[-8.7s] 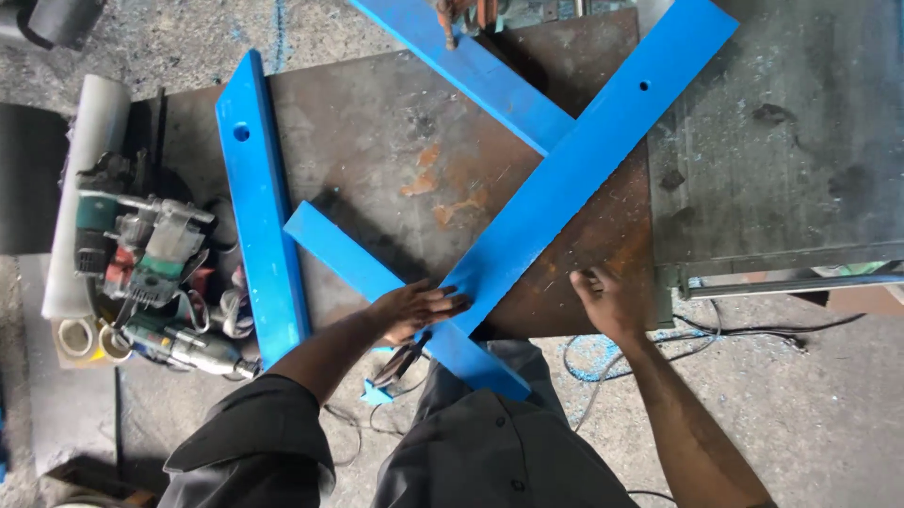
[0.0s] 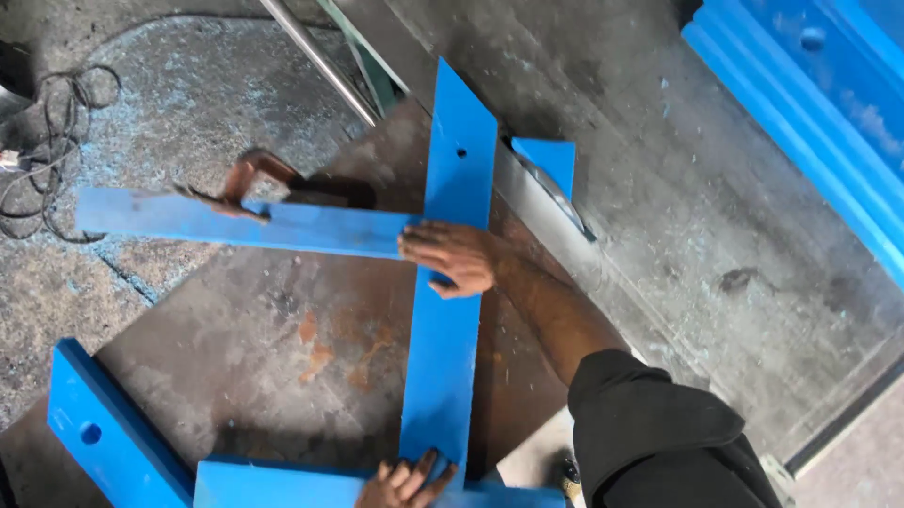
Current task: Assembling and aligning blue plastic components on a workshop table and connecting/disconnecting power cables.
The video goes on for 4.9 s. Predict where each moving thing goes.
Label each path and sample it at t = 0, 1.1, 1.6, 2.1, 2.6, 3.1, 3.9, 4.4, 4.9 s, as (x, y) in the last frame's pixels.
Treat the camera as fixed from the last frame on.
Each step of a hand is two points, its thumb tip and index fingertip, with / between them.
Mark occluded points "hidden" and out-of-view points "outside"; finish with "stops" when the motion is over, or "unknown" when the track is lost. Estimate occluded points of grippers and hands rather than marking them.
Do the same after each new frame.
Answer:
blue plastic plank with holes: (448, 282) hidden hidden hidden hidden hidden (452, 326) stops
rusty metal sliding saw table: (304, 367) hidden hidden hidden hidden hidden (325, 415) stops
left hand: (424, 483)/(449, 465) outside outside outside outside outside unknown
right hand: (435, 289)/(404, 254) outside outside outside outside outside unknown

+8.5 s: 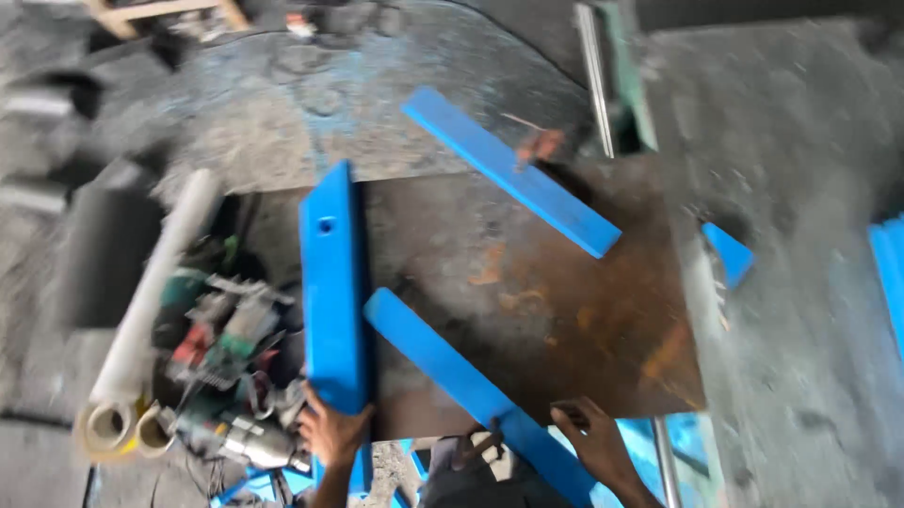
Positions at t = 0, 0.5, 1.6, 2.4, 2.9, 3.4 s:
blue triangular plastic offcut: (730, 255) (730, 255) (749, 243) (775, 352) (673, 495) outside
left hand: (370, 405)/(301, 375) (485, 332)/(469, 309) (599, 379)/(573, 303) (600, 378)/(576, 298) (614, 389)/(596, 356) outside
right hand: (555, 407)/(556, 401) (701, 411)/(700, 405) (745, 226)/(727, 217) (766, 393)/(754, 346) outside/(656, 475) outside

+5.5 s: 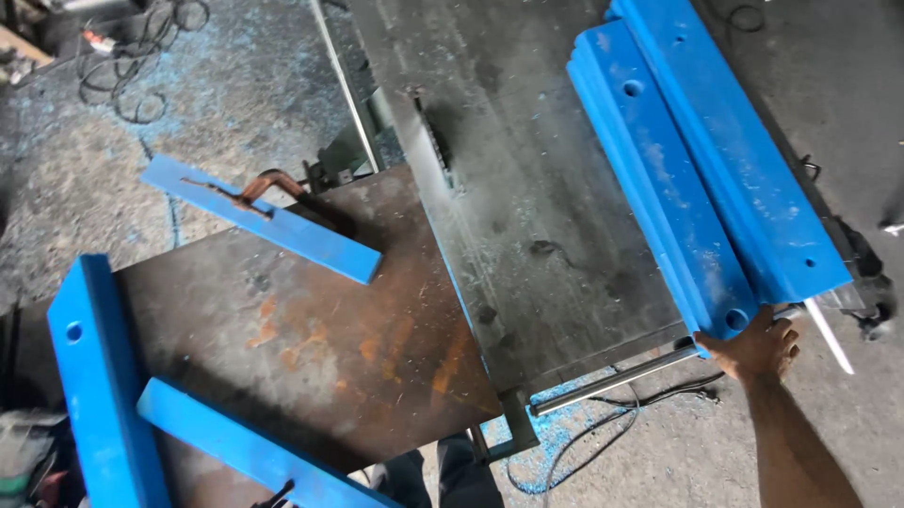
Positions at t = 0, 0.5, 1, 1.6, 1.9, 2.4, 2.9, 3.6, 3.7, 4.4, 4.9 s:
blue plastic plank with holes: (672, 190) (572, 262) (468, 344) (380, 345) (386, 339) (380, 347) (384, 339) (386, 333) (387, 334) (375, 329) (378, 323)
right hand: (691, 335)/(773, 303) (545, 435)/(563, 426) (433, 459)/(430, 456) (345, 460)/(350, 458) (348, 450)/(354, 452) (332, 479)/(355, 477) (341, 485)/(356, 466) (360, 457)/(388, 460) (382, 416)/(411, 433) (372, 390)/(401, 394) (373, 391)/(402, 388)

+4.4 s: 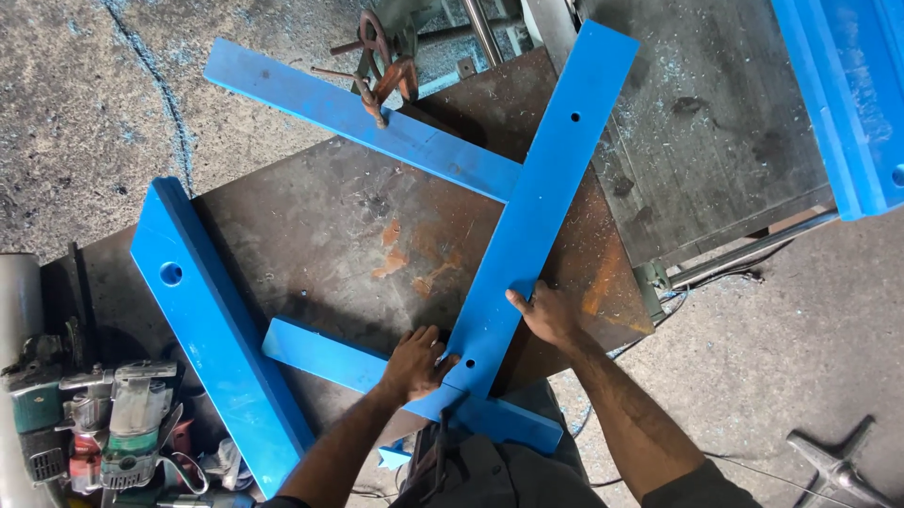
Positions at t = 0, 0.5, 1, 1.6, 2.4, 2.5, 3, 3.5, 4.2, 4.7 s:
left hand: (458, 359)/(438, 359) (451, 368)/(437, 360) (437, 394)/(439, 351) (433, 424)/(477, 368) (429, 434)/(465, 371) (431, 435)/(466, 371) (451, 391)/(460, 381) (459, 387)/(461, 381) (461, 383)/(466, 377) (449, 380)/(461, 366)
right hand: (509, 295)/(529, 297) (510, 295)/(528, 290) (514, 297)/(532, 298) (517, 298)/(535, 298) (529, 241)/(540, 241) (531, 242)/(543, 235) (492, 204)/(510, 165) (495, 202)/(511, 165) (500, 189)/(514, 153) (560, 177)/(572, 163)

